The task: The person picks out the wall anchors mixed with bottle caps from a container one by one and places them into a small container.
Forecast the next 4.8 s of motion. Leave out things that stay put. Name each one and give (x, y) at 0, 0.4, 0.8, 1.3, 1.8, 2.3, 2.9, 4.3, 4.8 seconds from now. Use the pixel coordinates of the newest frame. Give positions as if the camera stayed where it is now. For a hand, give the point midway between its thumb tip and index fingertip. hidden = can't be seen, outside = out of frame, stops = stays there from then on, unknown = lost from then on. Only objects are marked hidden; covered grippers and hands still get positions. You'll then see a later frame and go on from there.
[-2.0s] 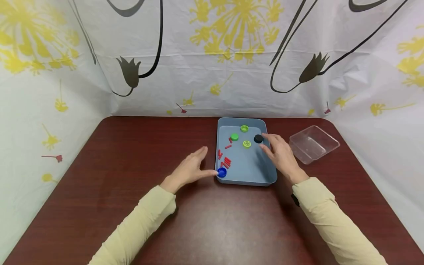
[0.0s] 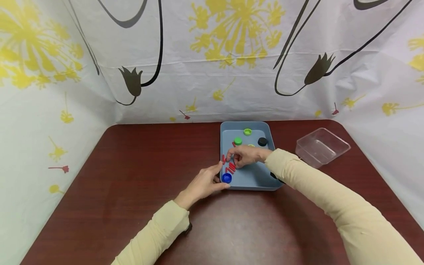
red wall anchor: (233, 166) (233, 165) (233, 163) (234, 156) (271, 128) (310, 136) (309, 144) (303, 155) (303, 155)
right hand: (236, 165) (236, 165) (237, 165) (238, 158) (274, 130) (313, 135) (311, 141) (243, 143) (238, 158)

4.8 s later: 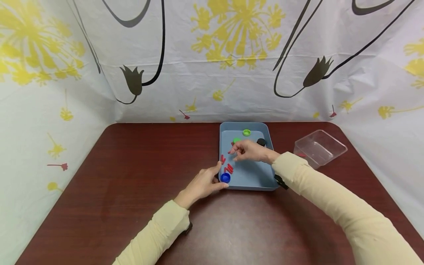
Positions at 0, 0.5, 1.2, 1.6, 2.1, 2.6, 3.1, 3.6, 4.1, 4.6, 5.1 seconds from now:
red wall anchor: (231, 167) (231, 167) (231, 167) (231, 167) (231, 167) (231, 167) (231, 167) (231, 166) (233, 159) (247, 147) (263, 138)
right hand: (237, 158) (234, 164) (235, 167) (234, 167) (235, 167) (235, 167) (235, 167) (235, 167) (238, 162) (250, 151) (266, 140)

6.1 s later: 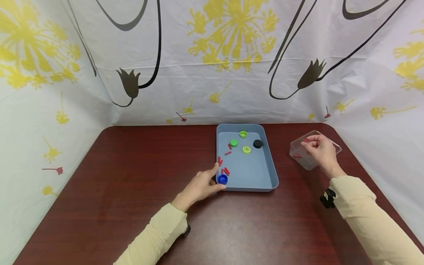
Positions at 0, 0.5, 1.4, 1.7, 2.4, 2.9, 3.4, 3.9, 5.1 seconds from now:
red wall anchor: (305, 141) (306, 146) (299, 156) stops
right hand: (308, 142) (310, 147) (307, 144) (290, 138) (248, 147) (238, 165) (233, 172) stops

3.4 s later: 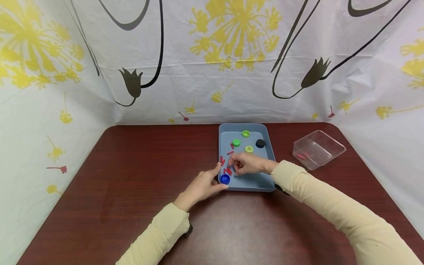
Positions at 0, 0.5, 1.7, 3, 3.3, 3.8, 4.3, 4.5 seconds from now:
red wall anchor: (229, 171) (229, 171) (230, 170) (256, 141) (278, 136) (312, 136) (317, 140) (316, 142)
right hand: (236, 171) (234, 171) (234, 171) (259, 143) (281, 136) (316, 137) (321, 141) (320, 143)

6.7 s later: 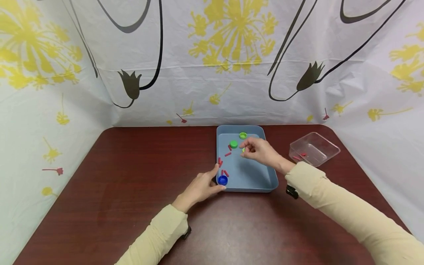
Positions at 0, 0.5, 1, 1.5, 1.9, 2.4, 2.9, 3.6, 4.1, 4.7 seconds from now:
red wall anchor: (226, 174) (226, 174) (226, 174) (226, 174) (226, 173) (229, 172) (240, 159) (288, 139) (299, 139) (306, 140)
right hand: (245, 152) (236, 167) (231, 174) (230, 175) (229, 175) (232, 174) (244, 160) (291, 140) (303, 140) (311, 141)

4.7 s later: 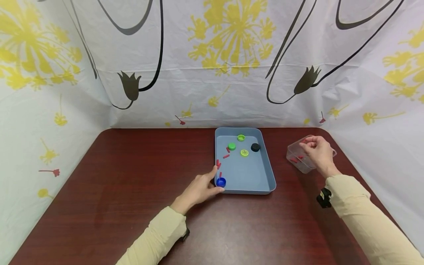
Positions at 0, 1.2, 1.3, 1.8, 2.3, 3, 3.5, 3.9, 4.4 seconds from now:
red wall anchor: (303, 142) (295, 157) stops
right hand: (308, 143) (307, 150) (307, 150) (299, 143) (277, 138) (245, 153) (229, 165) (227, 170) (224, 172)

